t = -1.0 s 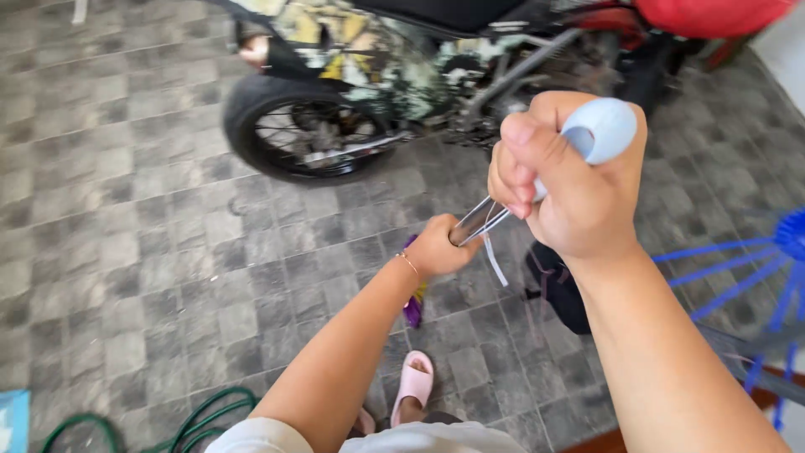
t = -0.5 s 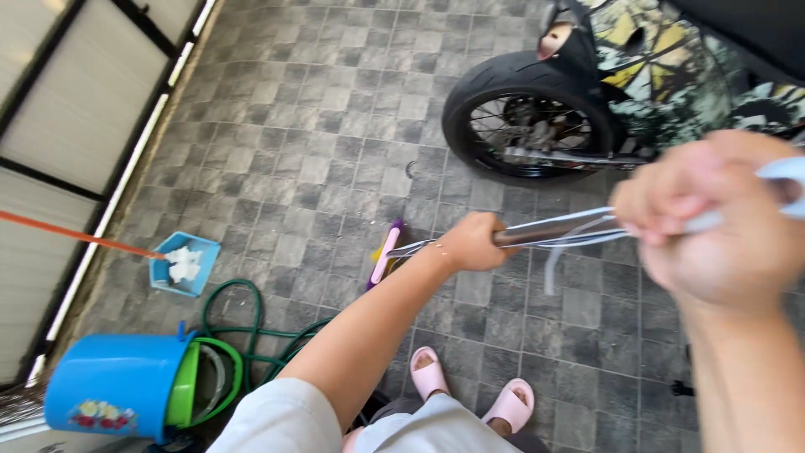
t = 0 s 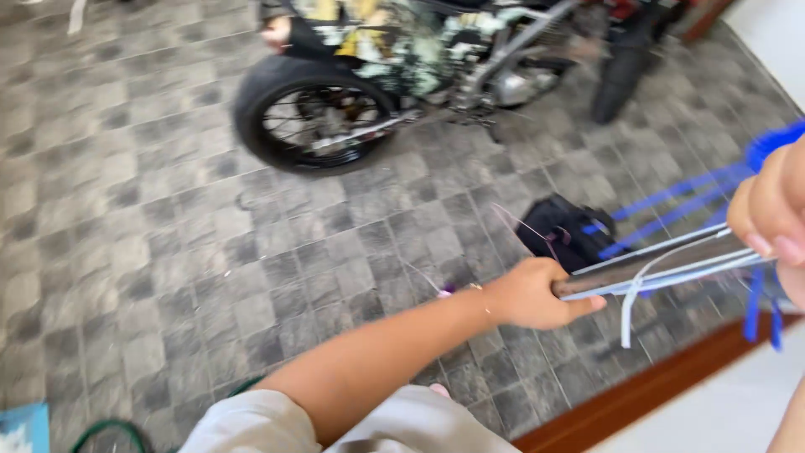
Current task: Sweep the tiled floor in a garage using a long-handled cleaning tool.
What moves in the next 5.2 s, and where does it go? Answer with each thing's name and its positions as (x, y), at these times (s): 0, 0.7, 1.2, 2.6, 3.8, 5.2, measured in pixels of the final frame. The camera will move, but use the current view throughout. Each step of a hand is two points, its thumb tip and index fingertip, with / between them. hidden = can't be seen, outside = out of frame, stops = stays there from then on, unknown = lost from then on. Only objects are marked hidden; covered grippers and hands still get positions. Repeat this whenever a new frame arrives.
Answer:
long-handled broom with purple head: (579, 286) (572, 287) (476, 251) (337, 119) (245, 38) outside
left hand: (600, 307)/(546, 313) (551, 287)/(515, 291) (489, 253)/(459, 264) (376, 131)/(354, 151) (293, 73)/(286, 96) outside

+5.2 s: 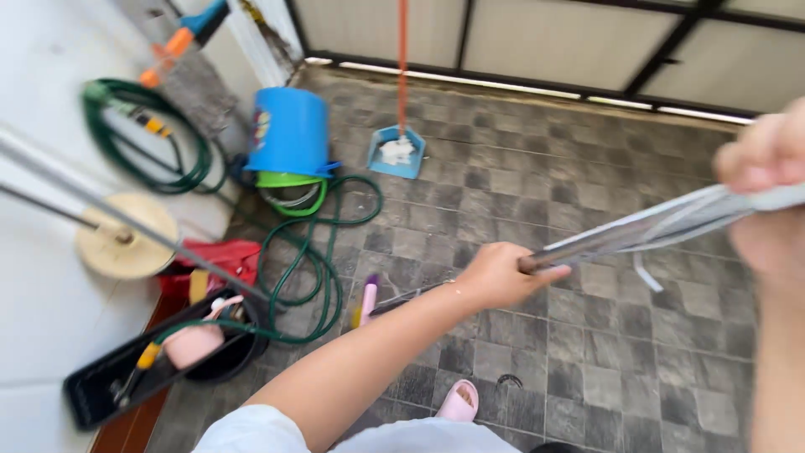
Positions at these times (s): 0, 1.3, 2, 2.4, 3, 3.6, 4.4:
long-handled broom with purple head: (543, 260) outside (531, 255) (492, 196) (761, 278) outside outside
left hand: (562, 273)/(526, 283) outside (543, 252)/(537, 256) (504, 228)/(486, 232) (716, 345)/(659, 323) (739, 367)/(717, 348) outside
right hand: (753, 127)/(763, 161) outside (567, 258)/(623, 272) (608, 88)/(636, 126) outside outside outside

